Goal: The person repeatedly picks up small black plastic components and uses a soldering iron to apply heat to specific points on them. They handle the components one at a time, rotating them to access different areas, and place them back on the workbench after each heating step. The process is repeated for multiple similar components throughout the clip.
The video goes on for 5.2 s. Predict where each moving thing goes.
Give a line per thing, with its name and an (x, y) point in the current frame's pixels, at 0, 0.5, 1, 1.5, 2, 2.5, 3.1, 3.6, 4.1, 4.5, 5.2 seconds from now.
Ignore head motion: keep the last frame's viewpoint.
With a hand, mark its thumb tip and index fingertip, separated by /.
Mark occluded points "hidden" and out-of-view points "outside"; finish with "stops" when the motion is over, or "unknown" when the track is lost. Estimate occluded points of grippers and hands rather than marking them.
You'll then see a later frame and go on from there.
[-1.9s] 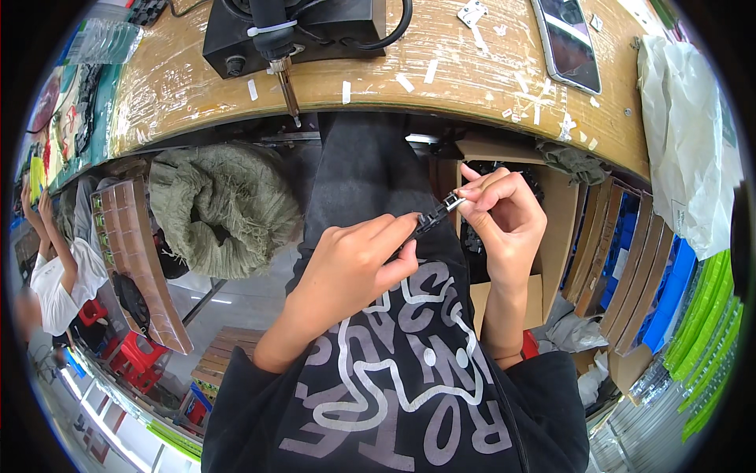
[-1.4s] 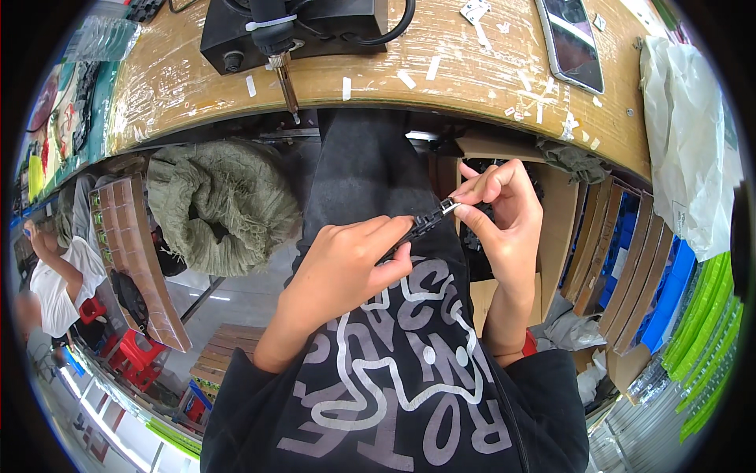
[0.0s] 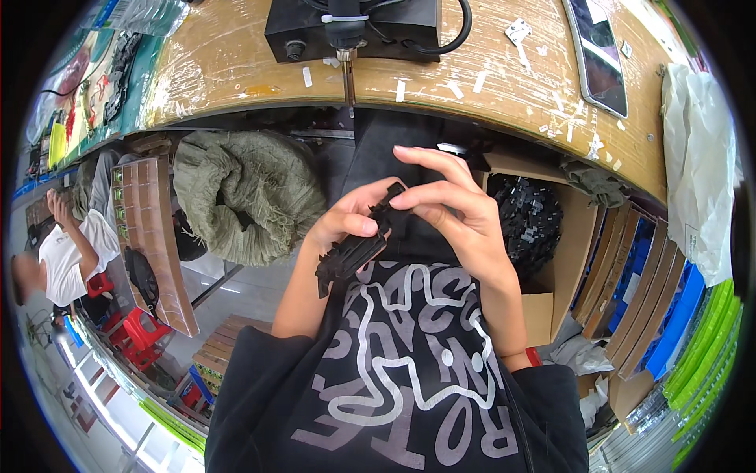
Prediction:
black plastic toy car chassis: (359, 244) (355, 189) (355, 193) (356, 191) (353, 185) (357, 185) (356, 188) (357, 187) (360, 190) (514, 197) hidden
left hand: (372, 221)/(394, 206) (357, 160)/(358, 142) (359, 157)/(353, 139) (358, 155)/(354, 138) (355, 152)/(350, 136) (358, 148)/(352, 134) (357, 148)/(353, 134) (359, 151)/(353, 137) (365, 154)/(357, 136) (250, 197)/(250, 197) (252, 198)/(244, 195)
right hand: (418, 213)/(401, 203) (382, 218)/(386, 176) (377, 233)/(380, 195) (373, 233)/(378, 194) (374, 222)/(376, 187) (381, 225)/(380, 186) (380, 224)/(380, 186) (380, 223)/(379, 188) (383, 226)/(385, 188) (514, 208)/(524, 199) (575, 219)/(585, 213)

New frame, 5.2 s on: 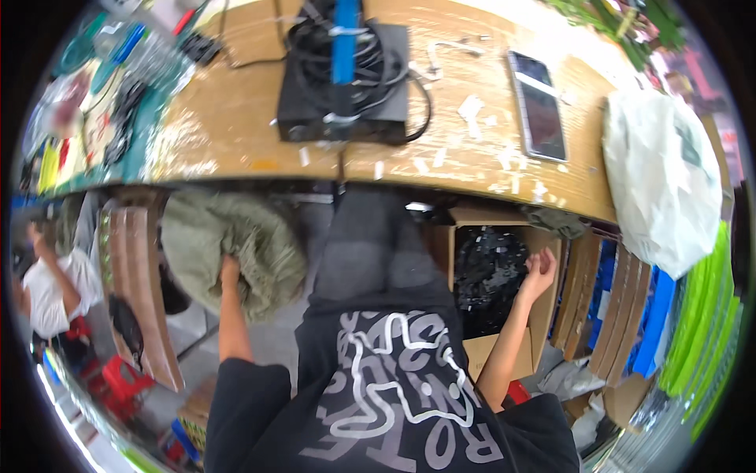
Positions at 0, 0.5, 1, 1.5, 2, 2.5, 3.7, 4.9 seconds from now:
handful of small silver parts: hidden hidden hidden hidden hidden hidden (669, 168) (606, 20)
left hand: (235, 256)/(228, 253) (243, 246)/(232, 241) (257, 262)/(253, 259) (256, 262)/(247, 259) unknown
right hand: (538, 256)/(547, 249) (602, 118)/(602, 107) (591, 93)/(585, 83) (696, 195)/(692, 189) (652, 175)/(646, 165) (643, 155)/(640, 146) (654, 161)/(654, 161) (596, 24)/(608, 29)

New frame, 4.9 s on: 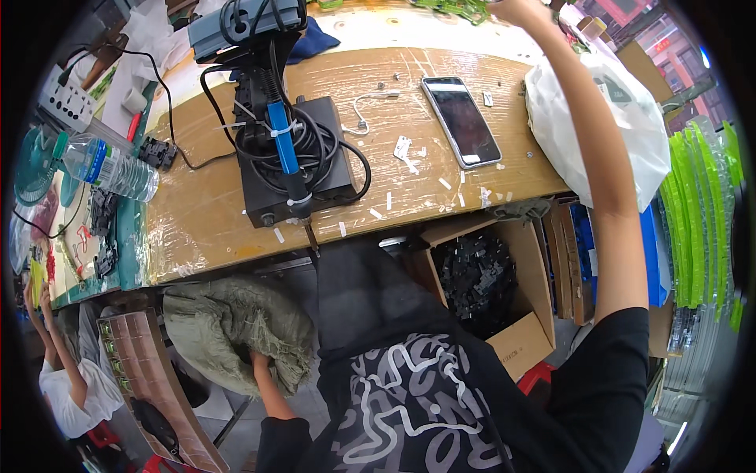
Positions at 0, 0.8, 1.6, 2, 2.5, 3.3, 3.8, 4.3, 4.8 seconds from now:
handful of small silver parts: (501, 9) (488, 81) stops
bunch of black plastic chassis: hidden hidden hidden hidden hidden hidden (251, 356) (220, 373) (228, 372)
right hand: (494, 17)/(507, 15) (474, 46)/(482, 45) (639, 133)/(632, 122) (566, 125)/(569, 108) (548, 124)/(543, 96) (612, 171)/(606, 152) (612, 132)/(609, 121) (617, 99)/(613, 98) (656, 93)/(646, 89)

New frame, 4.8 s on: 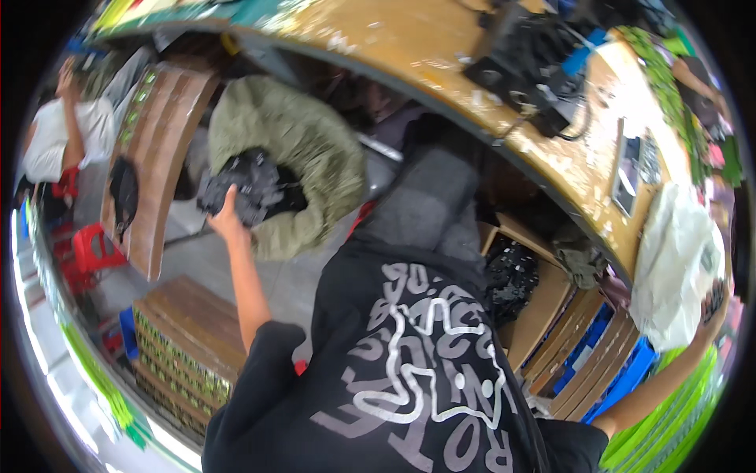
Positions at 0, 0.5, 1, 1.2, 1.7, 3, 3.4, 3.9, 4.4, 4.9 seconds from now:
handful of small silver parts: (712, 302) (726, 190) (654, 159) (648, 158) stops
bunch of black plastic chassis: (243, 187) (262, 186) (252, 170) (250, 163) (264, 177) (290, 77) (370, 14) (343, 78) (343, 111) (354, 118)
small stack of black plastic chassis: hidden hidden hidden hidden hidden hidden hidden (258, 112) (278, 176) (287, 183)
left hand: (234, 187)/(218, 184) (246, 187)/(234, 181) (239, 182)/(238, 178) (239, 179)/(238, 175) (252, 188)/(250, 183) (270, 90)/(271, 73) outside/(356, 1) (283, 98)/(282, 81) (304, 174)/(295, 151) (310, 195)/(304, 167)
right hand: (725, 285)/(722, 276) (712, 159)/(704, 165) (655, 145)/(662, 158) (653, 138)/(659, 153) (683, 160)/(689, 164) (288, 100)/(315, 63) (371, 15)/(396, 3) (328, 97)/(349, 74) (333, 130)/(351, 109) (345, 139)/(362, 117)

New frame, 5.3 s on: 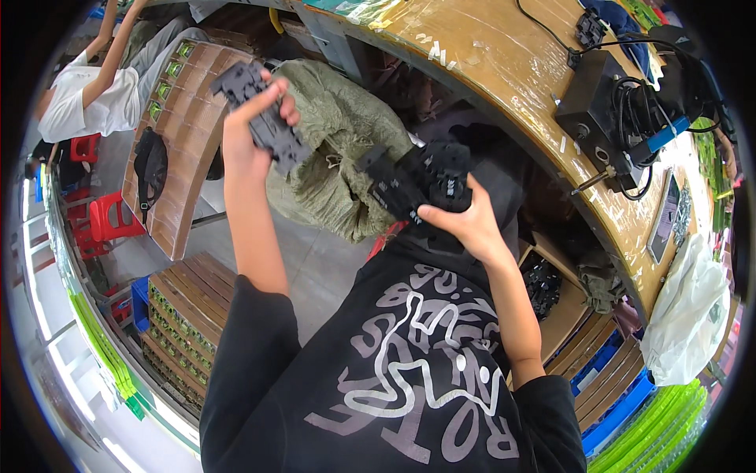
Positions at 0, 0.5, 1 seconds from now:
bunch of black plastic chassis: (419, 180) (477, 178) (543, 15)
small stack of black plastic chassis: (262, 115) (248, 80) outside
left hand: (273, 94)/(267, 82) (260, 91)/(243, 79) outside
right hand: (423, 213)/(444, 176) (463, 215)/(489, 179) outside/(568, 20)

